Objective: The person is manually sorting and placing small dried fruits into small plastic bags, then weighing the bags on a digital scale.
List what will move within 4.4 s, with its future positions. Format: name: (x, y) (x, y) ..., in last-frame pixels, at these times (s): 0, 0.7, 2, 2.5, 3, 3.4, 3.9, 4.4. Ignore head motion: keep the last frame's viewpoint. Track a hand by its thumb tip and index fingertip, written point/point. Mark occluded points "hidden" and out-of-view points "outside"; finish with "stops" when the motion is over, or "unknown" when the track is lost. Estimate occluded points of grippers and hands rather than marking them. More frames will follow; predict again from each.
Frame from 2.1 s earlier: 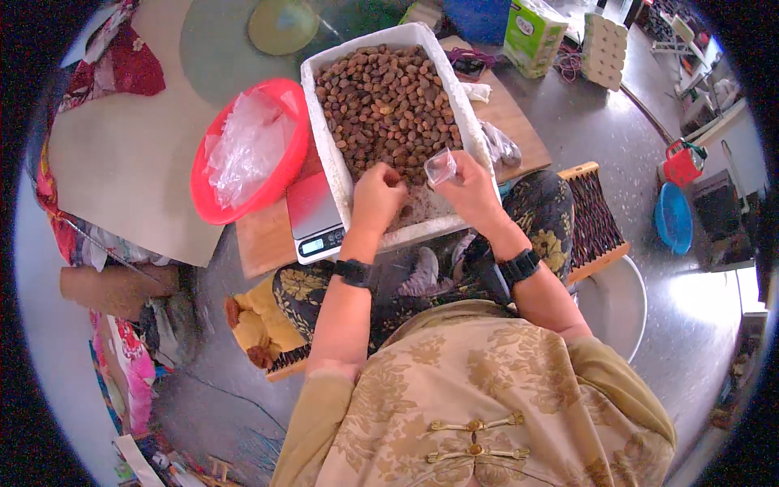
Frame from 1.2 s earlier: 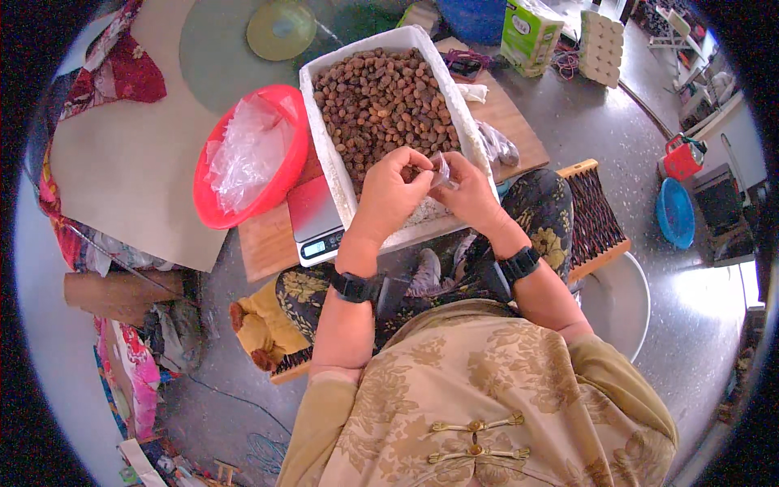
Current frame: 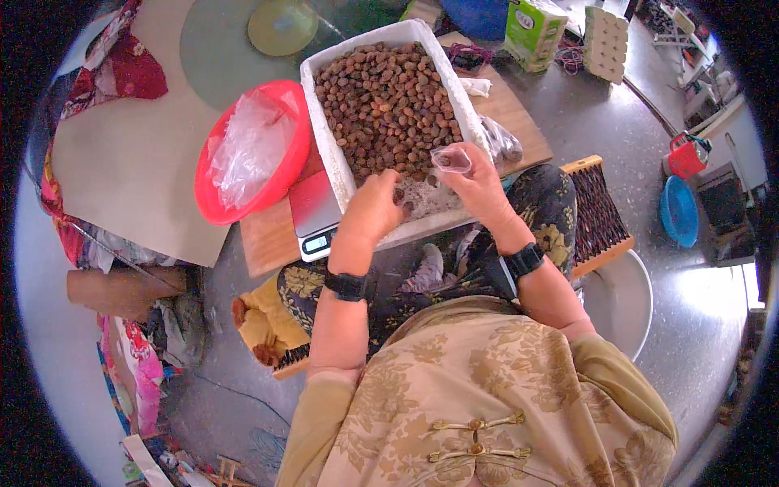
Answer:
small clear plastic bag: (449, 161) (444, 168) (449, 166) (446, 167) (447, 167) (445, 168) (444, 169) (439, 172)
handful of brown dried fruits: hidden hidden hidden hidden hidden (391, 179) (376, 165) (393, 151)
left hand: (402, 202)/(395, 176) (410, 181)/(403, 174) (427, 181)/(426, 159) (418, 178)/(414, 159) (419, 182)/(414, 163) (396, 161)/(394, 156) (362, 151)/(373, 149) (368, 126)/(389, 131)

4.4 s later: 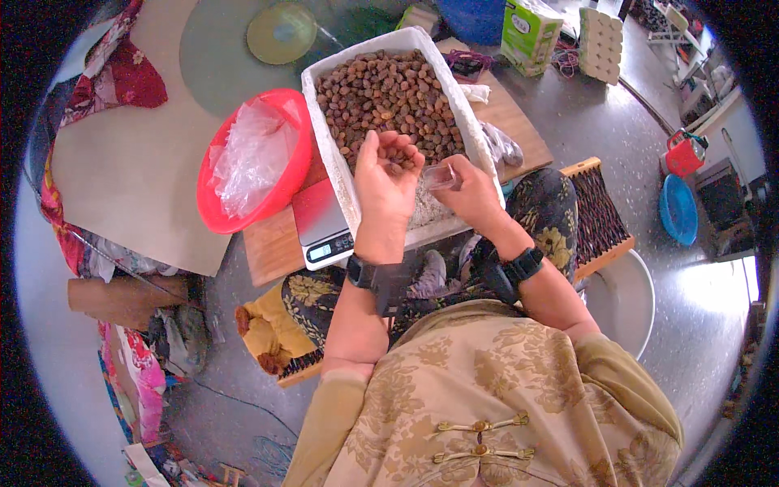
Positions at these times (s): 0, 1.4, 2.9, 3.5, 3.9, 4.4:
handful of brown dried fruits: hidden hidden (391, 165) (411, 162) (422, 163) hidden
left hand: (368, 135)/(389, 139) (399, 188)/(390, 164) (368, 145)/(379, 150) (385, 133)/(406, 141) (392, 132)/(417, 142) (392, 132)/(421, 142)

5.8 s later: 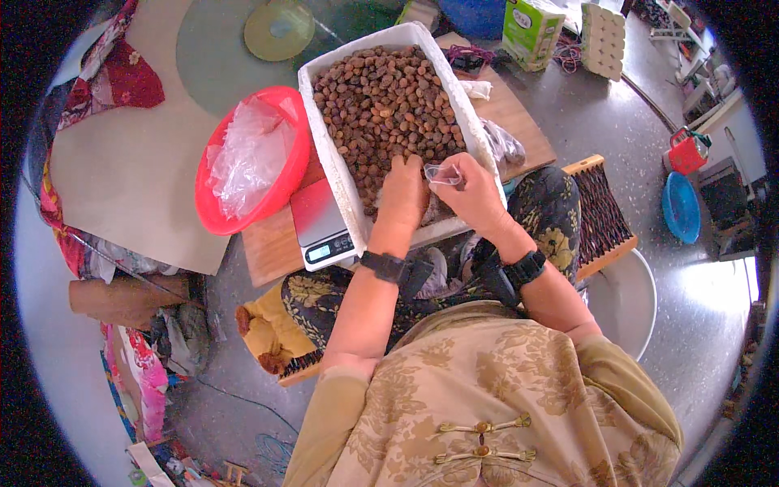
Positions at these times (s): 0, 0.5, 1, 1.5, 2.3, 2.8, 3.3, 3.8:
handful of brown dried fruits: hidden (406, 173) (389, 170) (404, 163) (431, 176) hidden hidden hidden
left hand: (419, 178)/(418, 165) (418, 179)/(410, 167) (372, 148)/(387, 151) (380, 137)/(399, 141) (390, 132)/(415, 138) (373, 145)/(387, 149) (418, 170)/(412, 164) (434, 177)/(435, 165)
right hand: (434, 185)/(446, 171) (433, 185)/(446, 170) (430, 190)/(442, 171) (428, 193)/(440, 169) (429, 192)/(441, 168) (448, 165)/(448, 163) (449, 164)/(450, 161) (441, 176)/(440, 163)

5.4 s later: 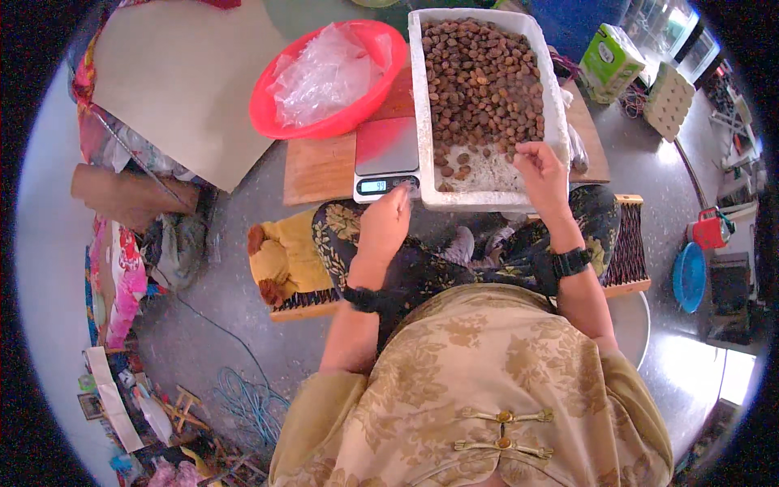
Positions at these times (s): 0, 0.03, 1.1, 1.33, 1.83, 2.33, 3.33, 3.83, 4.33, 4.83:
small clear plastic bag: (410, 198) (410, 199) (409, 212) (413, 217) (410, 210) (413, 205) (418, 204) (418, 204) (415, 213) (416, 215)
left hand: (408, 199)/(407, 186) (407, 198)/(406, 185) (407, 203)/(407, 193) (411, 208)/(411, 198) (410, 205)/(408, 189) (410, 200)/(409, 186) (414, 200)/(411, 188) (414, 198)/(412, 186) (415, 207)/(412, 199) (416, 208)/(412, 207)

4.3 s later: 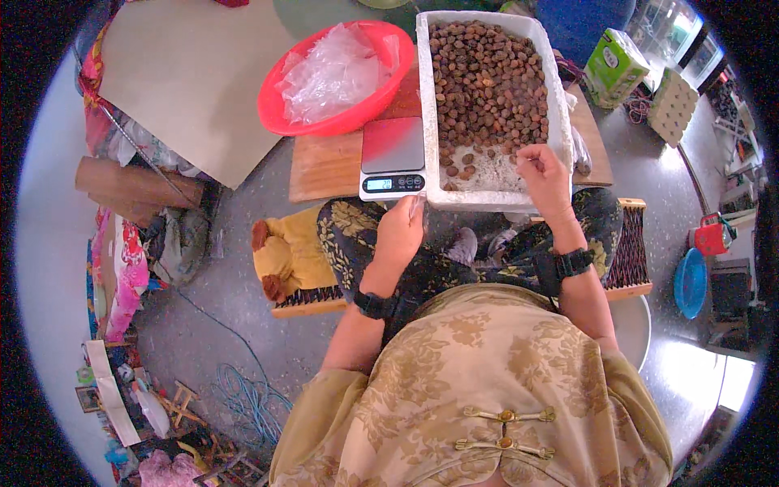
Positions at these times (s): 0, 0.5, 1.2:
left hand: (420, 206)/(417, 198) (421, 207)/(417, 206) (399, 188)/(401, 193)

